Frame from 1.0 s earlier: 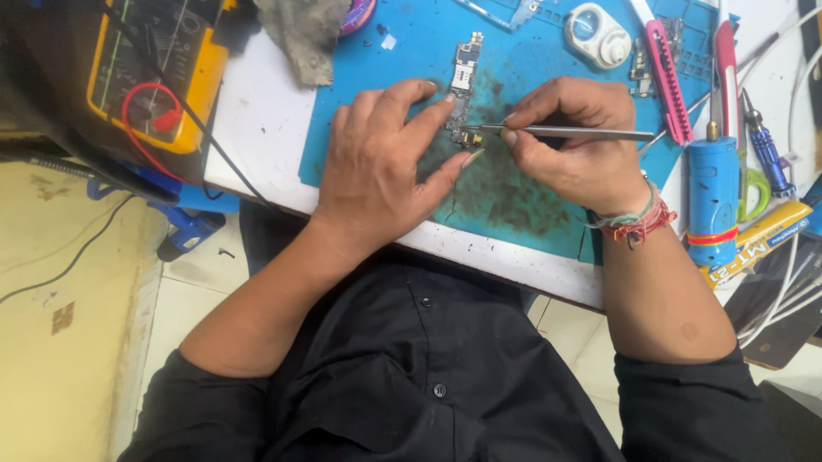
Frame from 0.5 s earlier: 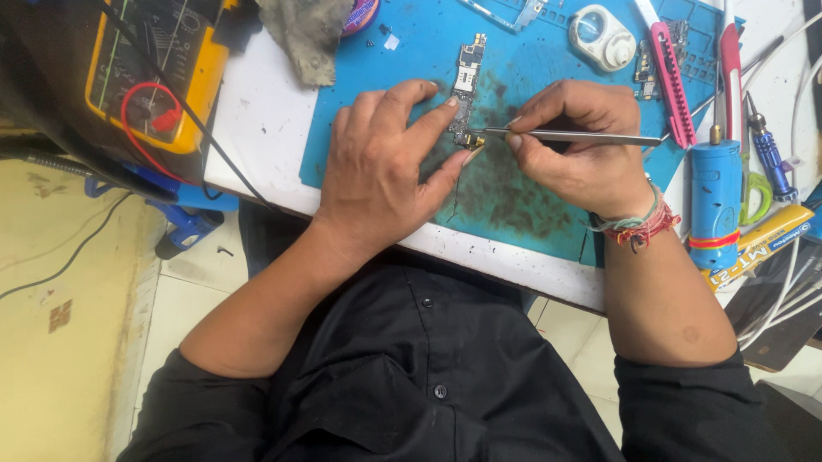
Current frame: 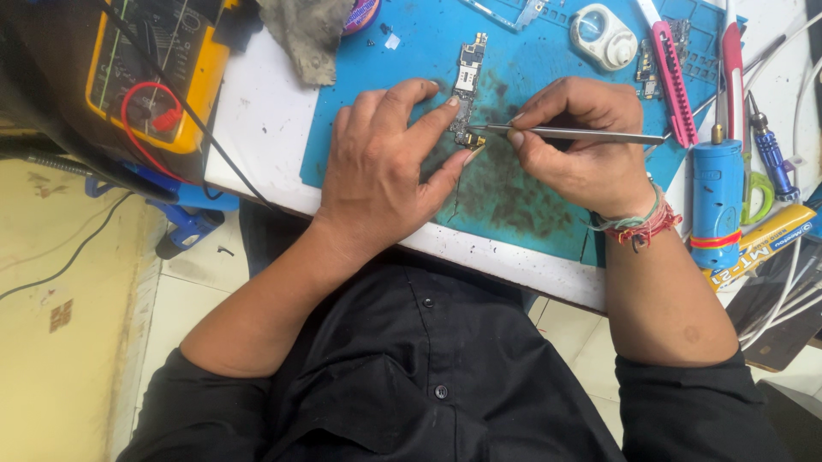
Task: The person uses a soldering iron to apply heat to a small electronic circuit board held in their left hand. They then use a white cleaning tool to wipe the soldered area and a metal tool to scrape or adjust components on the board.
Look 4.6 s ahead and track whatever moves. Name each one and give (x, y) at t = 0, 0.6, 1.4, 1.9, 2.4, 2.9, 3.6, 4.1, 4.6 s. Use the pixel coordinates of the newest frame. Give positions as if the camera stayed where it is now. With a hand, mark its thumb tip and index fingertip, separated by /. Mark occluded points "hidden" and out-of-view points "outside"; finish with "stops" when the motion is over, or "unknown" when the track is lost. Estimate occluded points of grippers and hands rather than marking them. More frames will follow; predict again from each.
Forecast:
small phone circuit board: (466, 91) (465, 91) (467, 90) (467, 90) (467, 90) (468, 89) (470, 114) (474, 114) (490, 73)
metal tweezers: (572, 133) (572, 133) (571, 137) (572, 134) (571, 134) (573, 135) (640, 82) (688, 48) (672, 28)
left hand: (465, 160)/(451, 104) (466, 161)/(452, 105) (466, 161)/(452, 106) (466, 161)/(451, 106) (466, 161)/(451, 106) (468, 160)/(452, 105) (450, 120)/(467, 88) (450, 135)/(460, 87) (464, 111)/(459, 87)
right hand: (517, 137)/(526, 130) (519, 137)/(525, 129) (520, 139)/(524, 131) (519, 138)/(524, 130) (519, 138)/(524, 130) (521, 137)/(526, 129) (601, 56)/(608, 53) (622, 36)/(695, 2) (635, 32)/outside

